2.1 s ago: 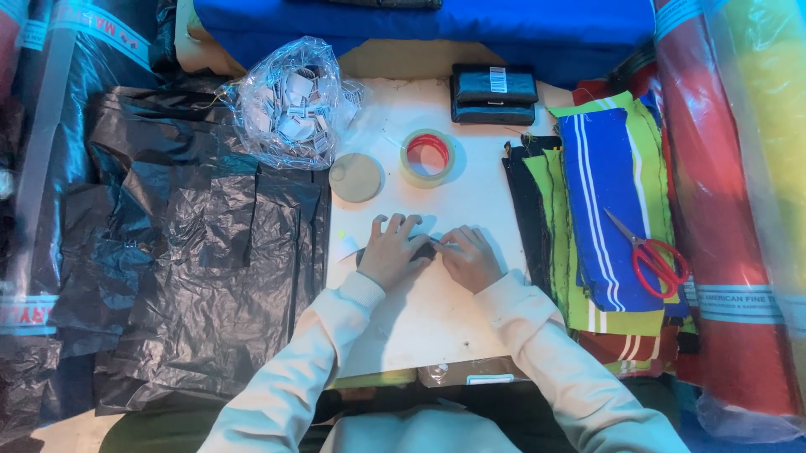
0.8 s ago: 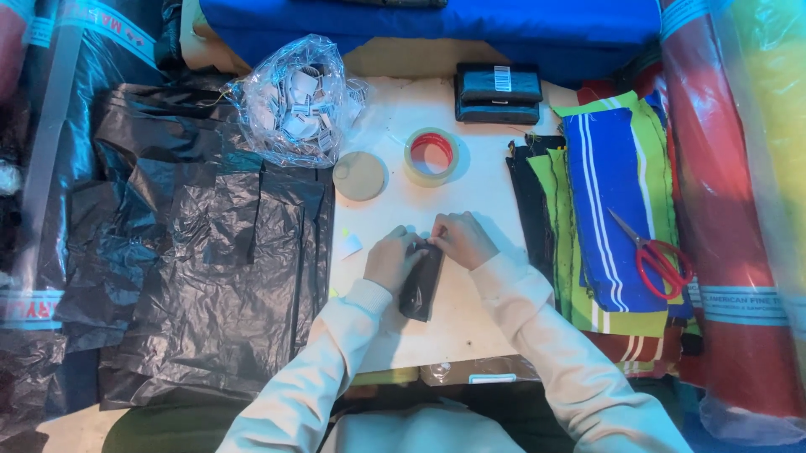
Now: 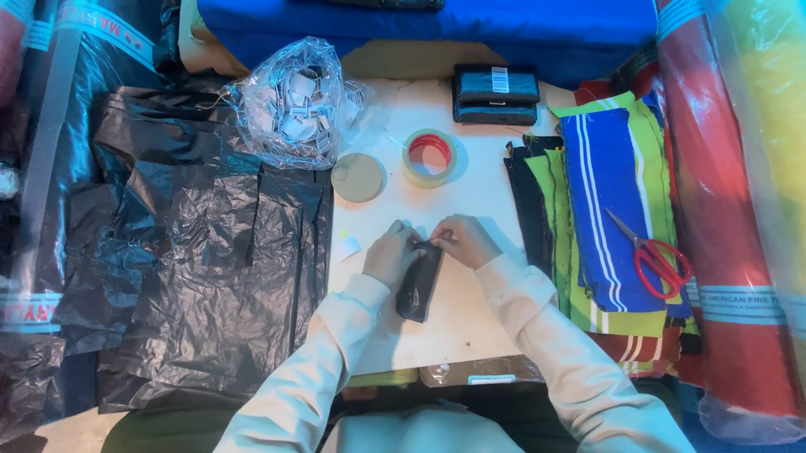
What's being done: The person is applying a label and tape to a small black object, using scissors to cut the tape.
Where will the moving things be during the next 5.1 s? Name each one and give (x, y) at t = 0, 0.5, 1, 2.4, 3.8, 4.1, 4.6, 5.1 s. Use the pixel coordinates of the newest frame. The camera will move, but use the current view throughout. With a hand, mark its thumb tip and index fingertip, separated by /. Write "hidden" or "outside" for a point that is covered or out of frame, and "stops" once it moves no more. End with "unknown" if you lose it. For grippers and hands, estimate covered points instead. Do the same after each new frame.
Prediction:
left hand: (422, 250)/(418, 242) (422, 252)/(416, 248) (416, 255)/(420, 251) (426, 248)/(428, 245) (421, 241)/(417, 239) (422, 235)/(421, 231) (425, 242)/(414, 240) (413, 233)/(408, 233)
right hand: (435, 244)/(433, 240) (425, 248)/(427, 248) (426, 251)/(427, 253) (428, 263)/(435, 251) (428, 260)/(432, 245) (428, 259)/(433, 247) (423, 265)/(436, 252) (434, 250)/(430, 247)

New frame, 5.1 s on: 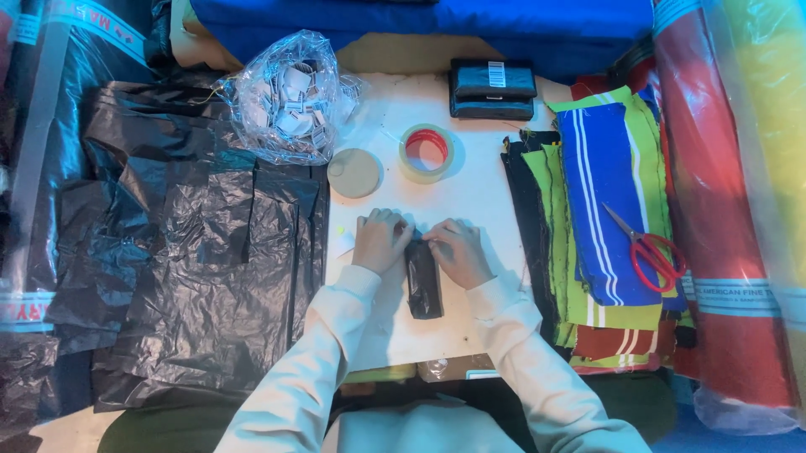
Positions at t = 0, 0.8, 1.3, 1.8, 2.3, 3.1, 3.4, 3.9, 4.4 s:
left hand: (409, 229)/(405, 228) (409, 235)/(402, 239) (406, 246)/(395, 242) (404, 245)/(394, 241) (403, 236)/(396, 238) (405, 226)/(396, 220) (405, 228)/(394, 231) (399, 241)/(399, 235) (406, 243)/(402, 241)
right hand: (430, 245)/(427, 242) (419, 248)/(427, 235) (417, 238)/(417, 228) (410, 233)/(413, 232) (414, 242)/(413, 240) (420, 238)/(424, 240) (420, 239)/(422, 239) (419, 234)/(413, 227) (424, 239)/(425, 242)

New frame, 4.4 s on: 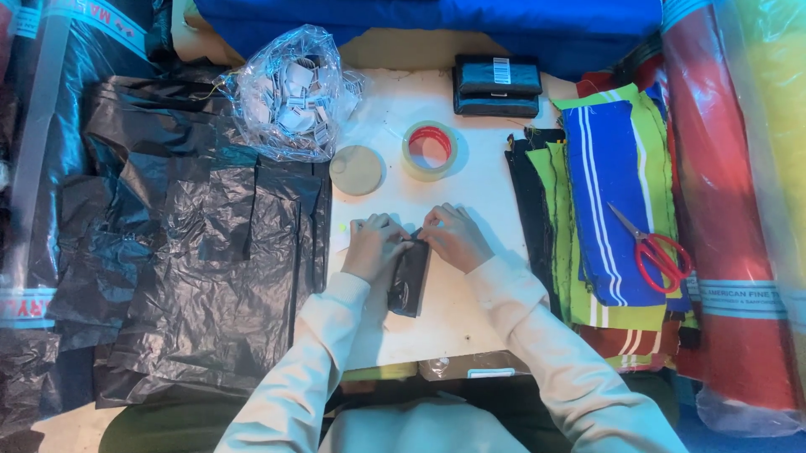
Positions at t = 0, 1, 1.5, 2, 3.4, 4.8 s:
left hand: (409, 243)/(405, 241) (399, 237)/(402, 233) (407, 248)/(406, 243) (413, 254)/(412, 246) (408, 245)/(404, 245) (412, 261)/(407, 258)
right hand: (427, 238)/(428, 241) (417, 235)/(418, 233) (424, 239)/(423, 242) (422, 235)/(423, 230) (420, 266)/(419, 259) (420, 265)/(424, 249)

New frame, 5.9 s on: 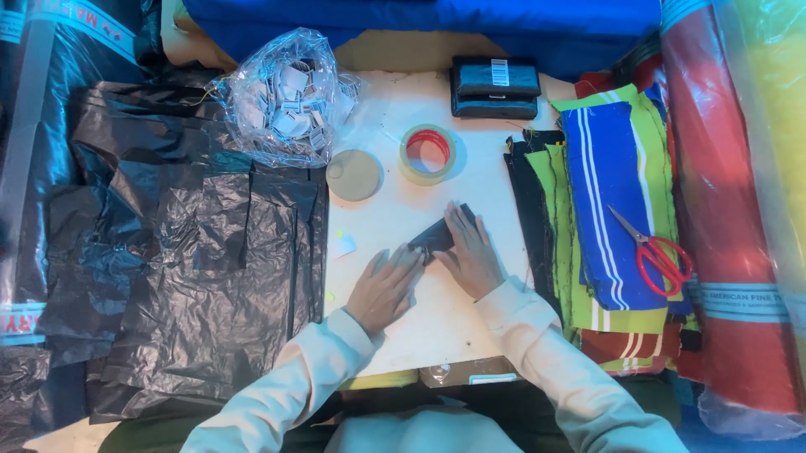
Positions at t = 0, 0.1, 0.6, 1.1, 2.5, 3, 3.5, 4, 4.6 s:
small black plastic-wrapped package: (440, 234) (440, 234) (440, 234) (440, 236) (444, 235) (451, 226) (453, 224) (454, 223) (443, 232)
red-handled scissors: (649, 248) (649, 248) (649, 248) (649, 248) (520, 233) (393, 183) (397, 180) (397, 181) (482, 192)
left hand: (411, 293)/(424, 261) (413, 293)/(424, 263) (411, 292)/(425, 260) (409, 291)/(418, 263) (405, 294)/(405, 281) stops
right hand: (433, 249)/(442, 212) (431, 252)/(447, 207) (433, 255)/(450, 206) (438, 250)/(450, 208) (557, 233)/(504, 221) (396, 163)/(370, 190) (393, 165)/(373, 189) (395, 167)/(377, 190) (476, 202)/(488, 189)

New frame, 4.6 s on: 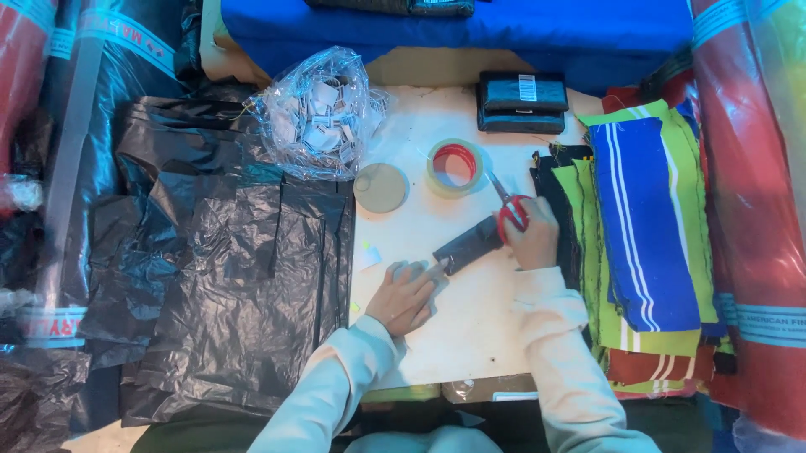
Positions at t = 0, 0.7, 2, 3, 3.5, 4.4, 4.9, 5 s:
red-handled scissors: (509, 206) (494, 185) stops
left hand: (430, 306)/(427, 295) (431, 304)/(429, 292) (430, 304)/(431, 288) (431, 303)/(438, 285) (427, 302)/(438, 281) (432, 302)/(451, 271) (436, 300)/(449, 261) (435, 299)/(446, 259)
right hand: (502, 216)/(514, 203) (496, 204)/(500, 179) (452, 196)/(462, 168) (451, 255)/(459, 229) (458, 252)/(471, 232) (453, 247)/(463, 225) (454, 249)/(463, 230) (453, 248)/(466, 231)

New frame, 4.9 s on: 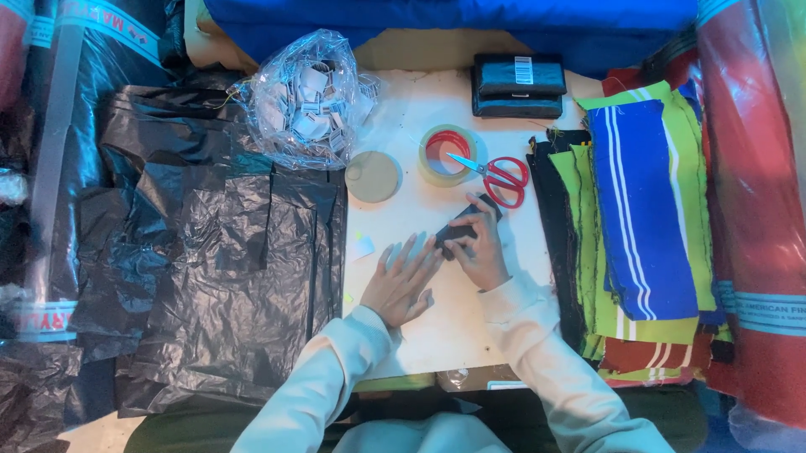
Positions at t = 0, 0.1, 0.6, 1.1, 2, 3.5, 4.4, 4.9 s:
right hand: (447, 240)/(456, 221) (446, 239)/(458, 222) (449, 236)/(465, 221) (448, 242)/(455, 222) (450, 241)/(455, 215) (461, 221)/(464, 214) (444, 262)/(444, 236) (440, 268)/(439, 236)

